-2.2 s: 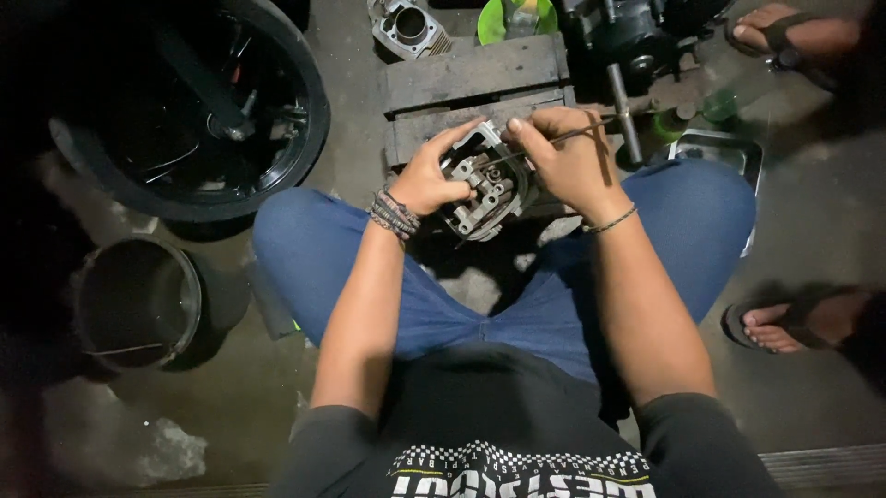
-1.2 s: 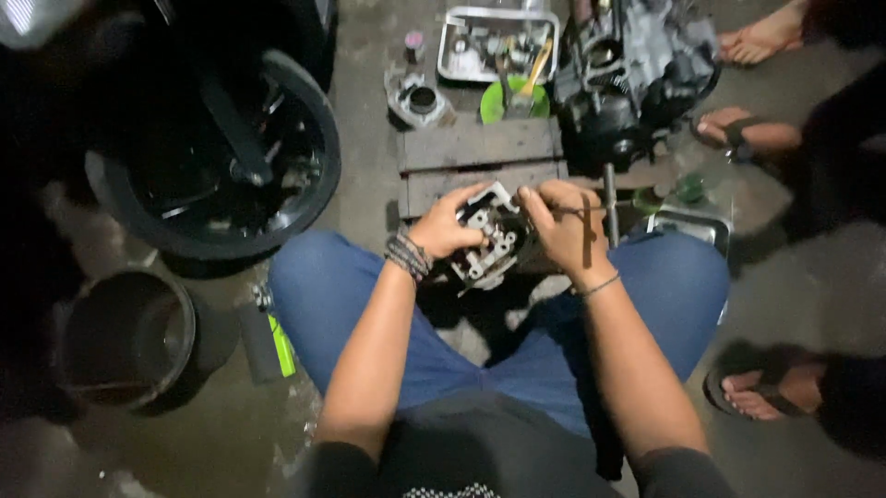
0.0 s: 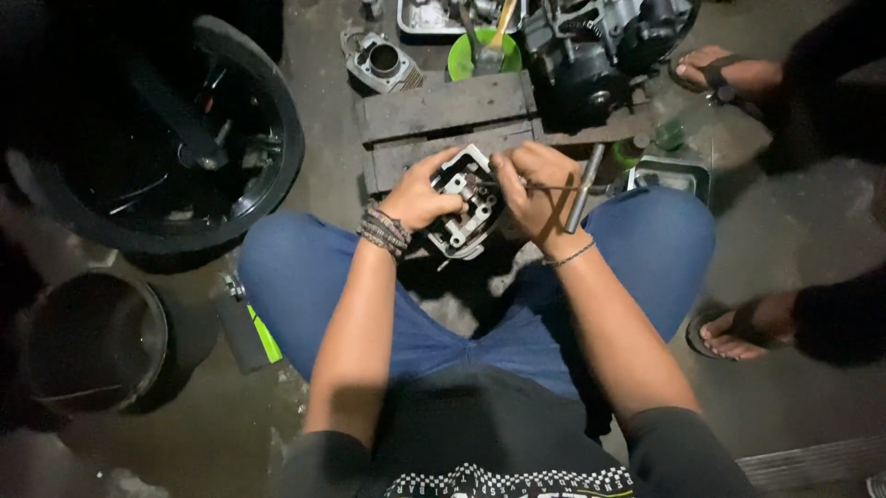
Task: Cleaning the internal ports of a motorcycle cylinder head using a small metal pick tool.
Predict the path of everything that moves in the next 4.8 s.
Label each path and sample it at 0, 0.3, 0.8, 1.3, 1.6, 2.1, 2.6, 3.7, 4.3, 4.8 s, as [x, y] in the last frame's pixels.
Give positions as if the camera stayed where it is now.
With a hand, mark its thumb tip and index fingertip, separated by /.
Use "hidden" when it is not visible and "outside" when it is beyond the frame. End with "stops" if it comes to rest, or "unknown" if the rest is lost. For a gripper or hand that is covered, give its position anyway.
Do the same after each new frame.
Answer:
T-handle metal pick tool: [543, 187] [539, 190] [533, 179] [534, 182] [542, 178] [543, 161] [538, 163] [575, 175] [564, 163] [547, 165]
left hand: [465, 213]/[460, 153] [465, 210]/[461, 152] [463, 209]/[460, 152] [464, 212]/[460, 148] [461, 210]/[458, 147] [461, 207]/[461, 148] [460, 205]/[458, 147] [470, 185]/[461, 145] [461, 204]/[463, 153] [454, 208]/[461, 154]
right hand: [498, 149]/[510, 184] [494, 148]/[508, 185] [490, 148]/[508, 175] [497, 143]/[509, 176] [502, 141]/[521, 176] [505, 134]/[516, 176] [498, 139]/[507, 168] [532, 130]/[526, 171] [522, 135]/[531, 176] [506, 146]/[514, 173]

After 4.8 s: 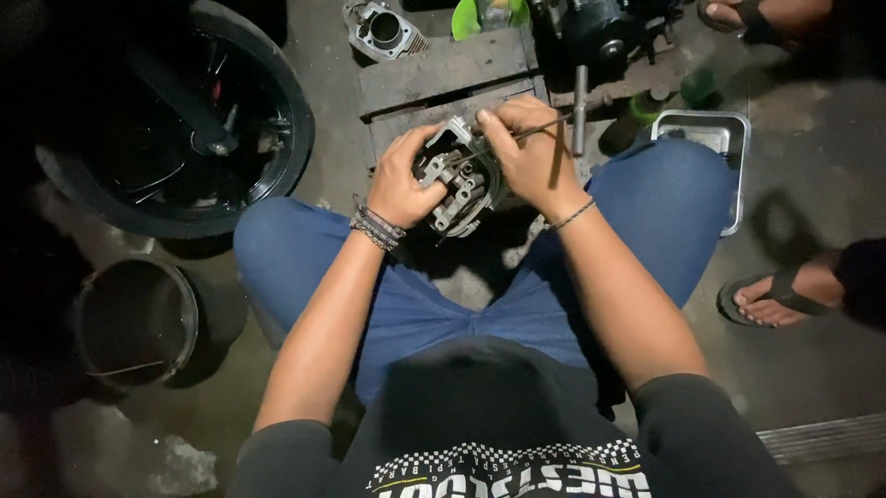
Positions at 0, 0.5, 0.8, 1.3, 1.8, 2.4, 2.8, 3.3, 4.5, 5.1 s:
T-handle metal pick tool: [529, 133] [529, 128] [536, 129] [523, 135] [535, 131] [523, 140] [515, 146] [523, 154] [536, 155] [531, 156]
right hand: [481, 116]/[495, 145] [479, 112]/[486, 137] [491, 102]/[493, 128] [484, 114]/[492, 128] [490, 103]/[483, 126] [483, 108]/[500, 136] [474, 112]/[491, 137] [478, 113]/[490, 140] [486, 115]/[493, 146] [484, 112]/[490, 139]

